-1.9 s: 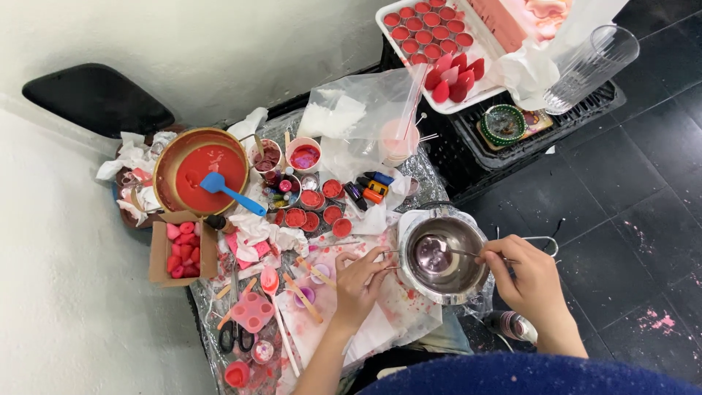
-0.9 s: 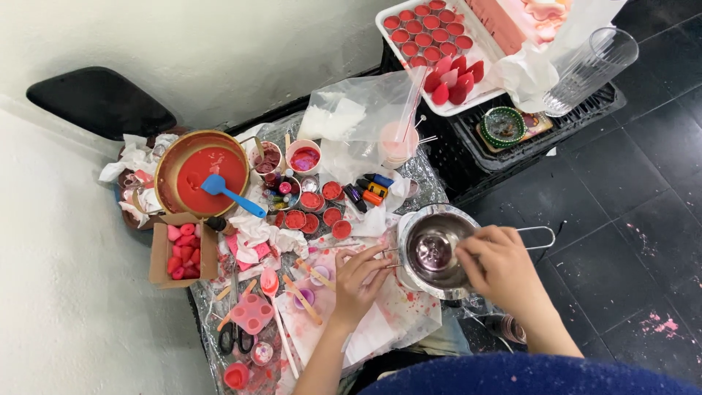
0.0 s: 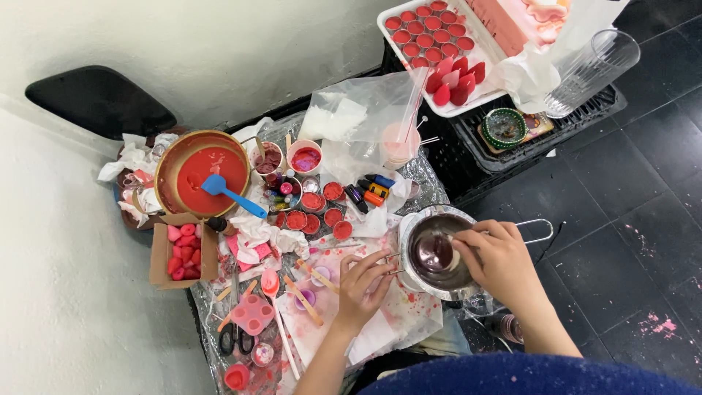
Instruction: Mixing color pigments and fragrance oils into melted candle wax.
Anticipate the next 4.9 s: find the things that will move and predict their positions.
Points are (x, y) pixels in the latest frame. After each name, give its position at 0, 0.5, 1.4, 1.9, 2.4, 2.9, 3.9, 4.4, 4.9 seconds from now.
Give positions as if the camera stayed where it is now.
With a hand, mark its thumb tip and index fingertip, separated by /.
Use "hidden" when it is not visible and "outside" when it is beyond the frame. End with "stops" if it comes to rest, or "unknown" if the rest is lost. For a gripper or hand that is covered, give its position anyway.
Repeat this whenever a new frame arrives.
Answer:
metal stirring rod: (448, 237) (464, 242) (491, 261) (485, 265) (447, 303) (290, 340) hidden hidden hidden
left hand: (391, 275)/(389, 266) (387, 268)/(387, 259) (335, 308)/(336, 301) (295, 347)/(294, 341) (269, 359)/(264, 355) (260, 374)/(254, 371) (300, 343)/(290, 336) (299, 298)/(278, 281) (299, 294)/(287, 279)
right hand: (458, 245)/(459, 238) (479, 250)/(478, 242) (513, 265)/(514, 261) (498, 264)/(489, 268) (460, 303)/(447, 290) (317, 365)/(306, 360) (322, 348)/(315, 343) (331, 335)/(329, 332) (329, 335)/(328, 330)

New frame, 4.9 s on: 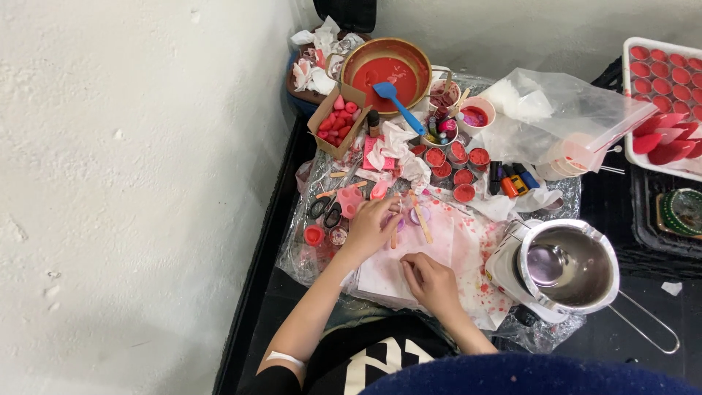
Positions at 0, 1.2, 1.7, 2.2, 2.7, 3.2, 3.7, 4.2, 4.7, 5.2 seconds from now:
wooden wick-holder stick: (395, 226) (401, 218) (403, 216) (404, 211) (400, 218) (401, 219) (399, 220) (409, 223) stops
left hand: (401, 218)/(399, 200) (400, 222)/(399, 204) (400, 221)/(402, 206) (408, 222)/(409, 204) (398, 223)/(401, 208) (399, 223)/(397, 208) (386, 221)/(376, 190) (379, 217)/(375, 193) (406, 214)/(409, 202) (421, 212)/(430, 206)
right hand: (403, 264)/(405, 260) (396, 254)/(403, 239) (394, 252)/(397, 242) (394, 254)/(396, 241) (395, 254)/(395, 241) (394, 254)/(397, 238) (402, 249)/(407, 237) (437, 244)/(424, 223) (438, 229)/(448, 226) (455, 238)/(441, 205)

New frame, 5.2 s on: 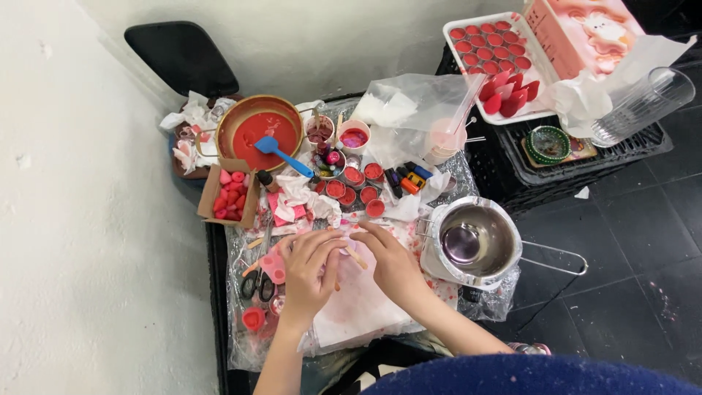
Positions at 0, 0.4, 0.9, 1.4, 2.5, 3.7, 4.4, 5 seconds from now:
small dark purple pigment bottle: (394, 183) (394, 183) (394, 183) (402, 186) (377, 293) (373, 297) (351, 304) (345, 303)
small black bottle cap: (398, 193) (398, 193) (398, 193) (406, 193) (390, 281) (386, 291) (381, 290) (380, 290)
left hand: (338, 250)/(343, 243) (328, 242)/(325, 234) (333, 261)/(328, 246) (322, 251)/(315, 238) (389, 282)/(381, 262) (372, 279)/(384, 282) (342, 289)/(359, 293) (337, 290)/(352, 291)
right hand: (382, 257)/(356, 234) (376, 253)/(375, 230) (399, 169)/(406, 156) (399, 176)/(400, 164) (382, 275)/(388, 250) (388, 298)/(383, 280) (382, 294)/(381, 282) (387, 245)/(392, 244)

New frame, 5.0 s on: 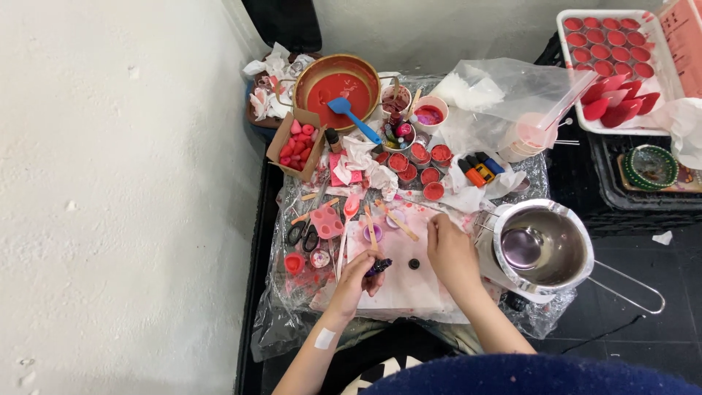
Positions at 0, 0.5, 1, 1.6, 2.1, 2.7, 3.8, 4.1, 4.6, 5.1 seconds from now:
pink-tipped metal needle tool: (420, 204) (418, 203) (439, 242) (446, 256) (450, 255) (447, 263) (446, 262) (447, 263) (491, 250) (558, 239)
left hand: (369, 258)/(383, 262) (367, 265)/(381, 262) (378, 264)/(387, 252) (383, 261)/(392, 248) (385, 262)/(390, 247) (393, 264)/(388, 249) (402, 266)/(391, 252) (400, 267)/(391, 252) (384, 265)/(381, 249) (390, 266)/(388, 251)
right hand: (428, 226)/(433, 227) (415, 209)/(420, 203) (431, 248)/(430, 240) (445, 260)/(445, 252) (450, 258)/(451, 251) (442, 262)/(443, 256) (442, 261)/(442, 255) (443, 261)/(442, 255) (520, 251)/(496, 247) (562, 242)/(568, 224)

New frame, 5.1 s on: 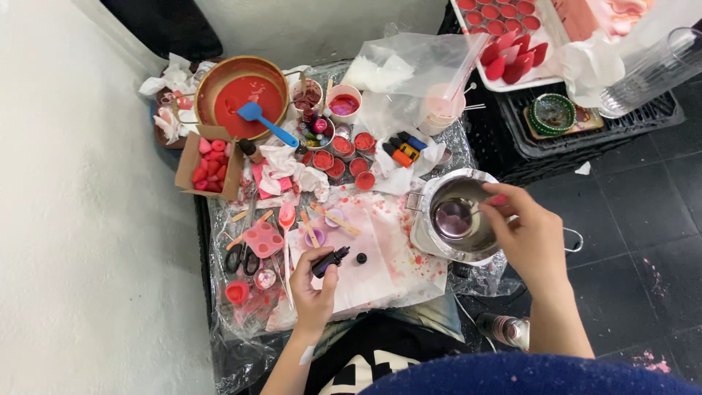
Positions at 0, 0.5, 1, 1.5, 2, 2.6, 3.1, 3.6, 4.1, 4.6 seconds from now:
small dark purple pigment bottle: (329, 261) (329, 262) (331, 263) (335, 263) (337, 263) (339, 265) (340, 266) (348, 268) (350, 271) (352, 277)
pink-tipped metal needle tool: (480, 204) (476, 225) (476, 231) (478, 228) (486, 218) (489, 224) (492, 217) (485, 226) (486, 222) (500, 219)
left hand: (334, 266)/(330, 251) (335, 267)/(330, 251) (337, 267)/(332, 252) (339, 268)/(335, 252) (342, 268)/(338, 253) (344, 270)/(340, 254) (350, 273)/(346, 255) (354, 276)/(347, 260) (354, 278)/(348, 262) (360, 283)/(349, 267)
right hand: (485, 206)/(487, 187) (475, 225)/(478, 220) (481, 235)/(480, 227) (473, 231)/(478, 227) (482, 227)/(489, 224) (483, 227)/(493, 225) (490, 217)/(501, 215) (484, 228)/(490, 224) (483, 230)/(489, 224) (501, 219)/(506, 215)

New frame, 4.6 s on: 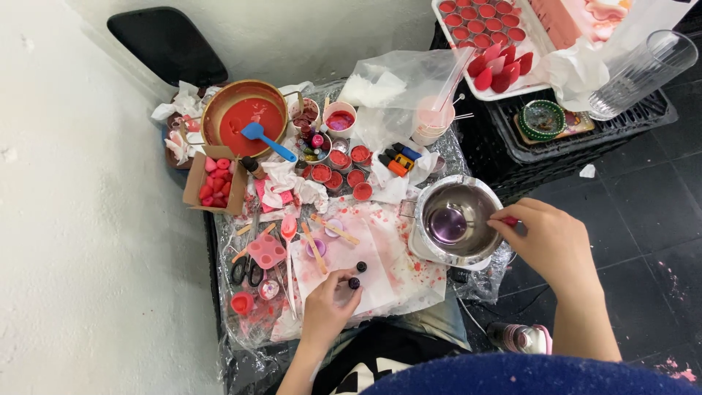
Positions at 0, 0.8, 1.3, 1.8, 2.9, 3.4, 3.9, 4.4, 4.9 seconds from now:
small black bottle cap: (361, 267) hidden hidden hidden (331, 275) (331, 280) (339, 278) (344, 278) (349, 278)
pink-tipped metal needle tool: (491, 222) (491, 220) (488, 219) (486, 218) (473, 222) (478, 222) (479, 219) (455, 219) (451, 239)
left hand: (360, 289)/(349, 274) (388, 293)/(372, 256) (374, 273)/(371, 256) (361, 266)/(366, 257) (340, 280)/(329, 266) (335, 288)/(329, 269) (345, 288)/(340, 267) (350, 290)/(358, 272) (354, 294)/(355, 268)
right hand: (493, 221)/(497, 217) (501, 224)/(499, 213) (508, 226)/(499, 214) (506, 224)/(498, 213) (471, 231)/(475, 221) (485, 233)/(483, 223) (492, 228)/(487, 219) (467, 233)/(465, 222) (453, 246)/(451, 239)

